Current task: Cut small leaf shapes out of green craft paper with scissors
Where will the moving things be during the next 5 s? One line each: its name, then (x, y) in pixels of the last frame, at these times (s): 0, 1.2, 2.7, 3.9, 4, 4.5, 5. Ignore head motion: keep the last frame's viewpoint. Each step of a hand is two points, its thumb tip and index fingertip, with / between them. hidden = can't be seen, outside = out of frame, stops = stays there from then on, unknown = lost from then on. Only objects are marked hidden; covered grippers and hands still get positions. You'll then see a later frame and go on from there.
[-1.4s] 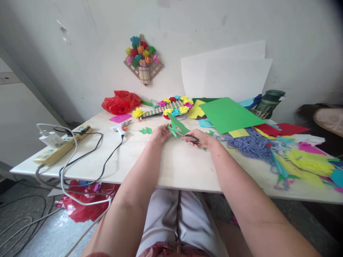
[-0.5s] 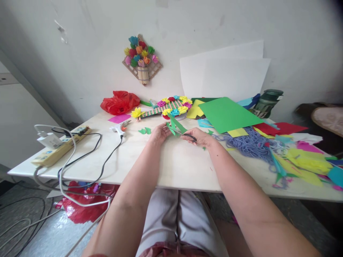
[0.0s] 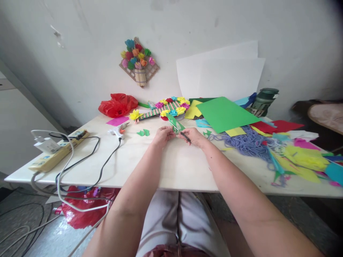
small green paper leaf: hidden hidden (176, 129) (182, 133) stops
left hand: (173, 127)/(172, 129) (174, 129)/(173, 129) (176, 129)/(175, 129) (182, 132)/(181, 134) (183, 133)/(182, 135) (183, 129)/(180, 135) (183, 129)/(179, 135)
right hand: (177, 137)/(178, 136) (176, 135)/(179, 135) (185, 134)/(184, 134) (183, 132)/(185, 132) (184, 132)/(185, 132) (183, 131)/(186, 132) (182, 127)/(186, 131)

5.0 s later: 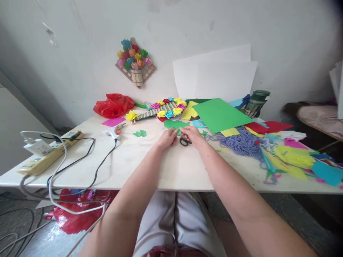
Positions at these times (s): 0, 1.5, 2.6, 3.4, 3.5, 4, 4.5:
small green paper leaf: (179, 133) (178, 132) hidden (143, 132) stops
left hand: (180, 130)/(176, 136) (178, 130)/(173, 135) (151, 126)/(152, 127) (170, 132)/(171, 134) (169, 132)/(170, 134) (168, 132)/(169, 133) (169, 130)/(168, 130)
right hand: (179, 128)/(183, 132) (181, 126)/(186, 130) (182, 129)/(183, 130) (184, 139)/(179, 133) (186, 138)/(182, 132) (189, 136)/(187, 133) (184, 133)/(182, 122)

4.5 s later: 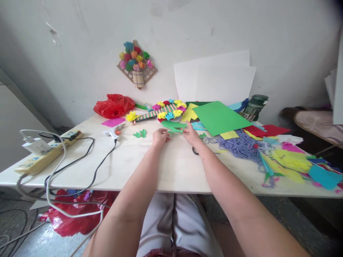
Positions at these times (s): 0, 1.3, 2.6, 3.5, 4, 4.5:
green paper piece with cut edges: (174, 126) (172, 120) (170, 125) (171, 124) (172, 123) (165, 125)
left hand: (169, 132)/(168, 131) (170, 129)/(165, 121) (169, 127)/(164, 122) (167, 125)/(165, 127) (166, 123)/(164, 127) (166, 125)/(165, 122)

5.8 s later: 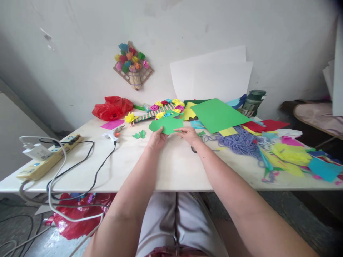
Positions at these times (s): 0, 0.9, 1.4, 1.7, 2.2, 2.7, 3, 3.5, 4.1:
green paper piece with cut edges: (166, 125) (174, 124) (174, 124) (174, 125) (174, 124) stops
left hand: (163, 126)/(163, 123) (167, 125)/(165, 126) (167, 125)/(165, 128) (167, 126)/(164, 128) (167, 127)/(163, 129) (166, 127)/(161, 128) (164, 127)/(154, 126) (170, 128)/(169, 129) (170, 129)/(171, 130)
right hand: (175, 133)/(175, 132) (183, 124)/(185, 126) (182, 124)/(185, 126) (182, 125)/(185, 126) (181, 126)/(186, 127) (181, 126)/(186, 128) (180, 127)/(186, 127) (182, 126)/(187, 123) (180, 127)/(184, 123)

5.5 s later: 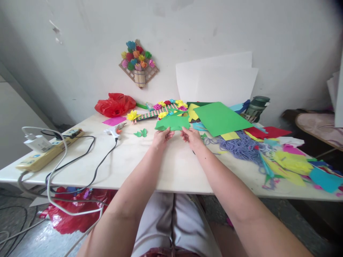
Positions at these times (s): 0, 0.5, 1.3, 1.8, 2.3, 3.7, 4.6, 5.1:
left hand: (170, 128)/(171, 130) (173, 128)/(174, 130) (162, 125)/(170, 127) (169, 123)/(172, 129) (176, 129)/(175, 134) (170, 126)/(171, 133) (172, 129)/(172, 135) (160, 127)/(166, 130)
right hand: (182, 127)/(182, 132) (181, 129)/(181, 132) (180, 129)/(181, 132) (181, 129)/(182, 132) (178, 130)/(180, 134) (176, 131)/(178, 136) stops

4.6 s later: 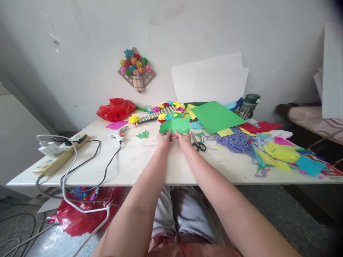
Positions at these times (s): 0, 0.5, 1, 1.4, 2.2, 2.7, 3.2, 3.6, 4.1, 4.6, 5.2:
black-handled scissors: (198, 145) (198, 145) (198, 145) (198, 145) (198, 145) (198, 145) (195, 144) (192, 142) (183, 137) (185, 135) (186, 130)
green paper piece with cut edges: (175, 126) (176, 126) (176, 124) (171, 123) (169, 123) (166, 124) (164, 124) (162, 123) (160, 123) (158, 123) (156, 123)
left hand: (172, 129)/(172, 135) (161, 128)/(166, 131) (174, 129)/(173, 135) (169, 127)/(169, 133) (174, 130)/(173, 134) (172, 130)/(169, 133) (170, 129)/(169, 131) (169, 128)/(168, 130) (167, 128)/(167, 130) (166, 127)/(165, 129) (163, 128)/(164, 128)
right hand: (175, 131)/(176, 137) (175, 131)/(176, 136) (176, 129)/(177, 135) (181, 128)/(181, 132) (179, 129)/(180, 134) (188, 128)/(186, 131) (187, 135)/(187, 135) (191, 139)/(190, 137) (182, 137)/(181, 135) (188, 139)/(186, 137) (180, 130)/(182, 130)

